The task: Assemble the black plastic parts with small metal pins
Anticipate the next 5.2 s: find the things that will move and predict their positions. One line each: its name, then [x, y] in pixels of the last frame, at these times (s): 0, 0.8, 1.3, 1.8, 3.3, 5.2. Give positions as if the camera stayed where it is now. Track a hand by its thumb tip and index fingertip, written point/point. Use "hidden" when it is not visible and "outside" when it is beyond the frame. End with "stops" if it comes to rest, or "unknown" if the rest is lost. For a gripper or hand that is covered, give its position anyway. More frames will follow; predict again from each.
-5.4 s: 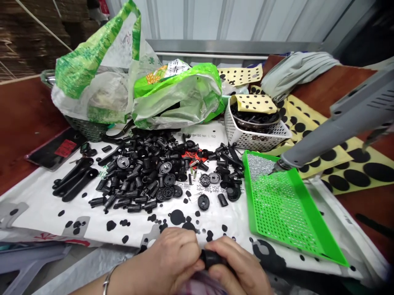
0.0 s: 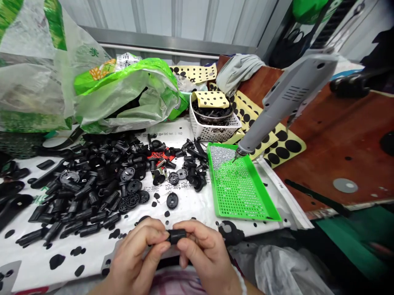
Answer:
black plastic sleeve: [177, 236] [127, 203] hidden hidden hidden hidden
left hand: [160, 239]/[165, 245] [112, 213]/[112, 211] [100, 190]/[99, 188] [131, 184]/[132, 179] [174, 166]/[172, 164] [138, 178]/[137, 172]
right hand: [179, 238]/[173, 232] [187, 227]/[172, 226] [180, 240]/[171, 233] [180, 242]/[170, 236] unknown

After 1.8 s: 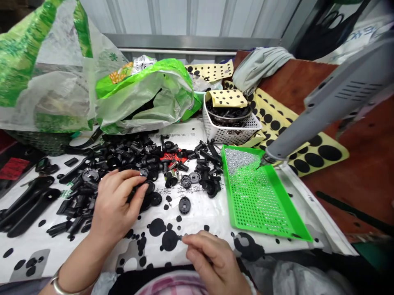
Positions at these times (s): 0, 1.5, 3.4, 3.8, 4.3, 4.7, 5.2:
small dark pin: hidden hidden [152, 177] [164, 215] [160, 206] [158, 201] [155, 193]
left hand: [145, 186]/[146, 181] [186, 169]/[184, 167] [151, 181]/[150, 174] [164, 218]/[172, 210] unknown

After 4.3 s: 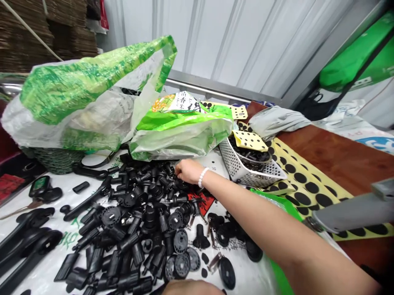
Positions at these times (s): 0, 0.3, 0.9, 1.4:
small dark pin: [226, 289] [220, 278] [211, 262] [239, 290]
black plastic sleeve: hidden hidden [249, 273] outside
right hand: [174, 174]/[175, 171] [178, 172]/[176, 167] [255, 283]/[246, 252] outside

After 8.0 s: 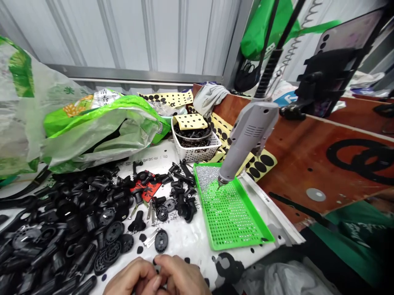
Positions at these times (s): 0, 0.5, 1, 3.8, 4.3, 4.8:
black plastic sleeve: hidden hidden hidden hidden [132, 172] [176, 252]
right hand: [155, 293]/[154, 262] [160, 288]/[158, 258] [169, 212]/[164, 204] [115, 172]/[115, 167] [129, 176]/[130, 171] [178, 246]/[165, 248]

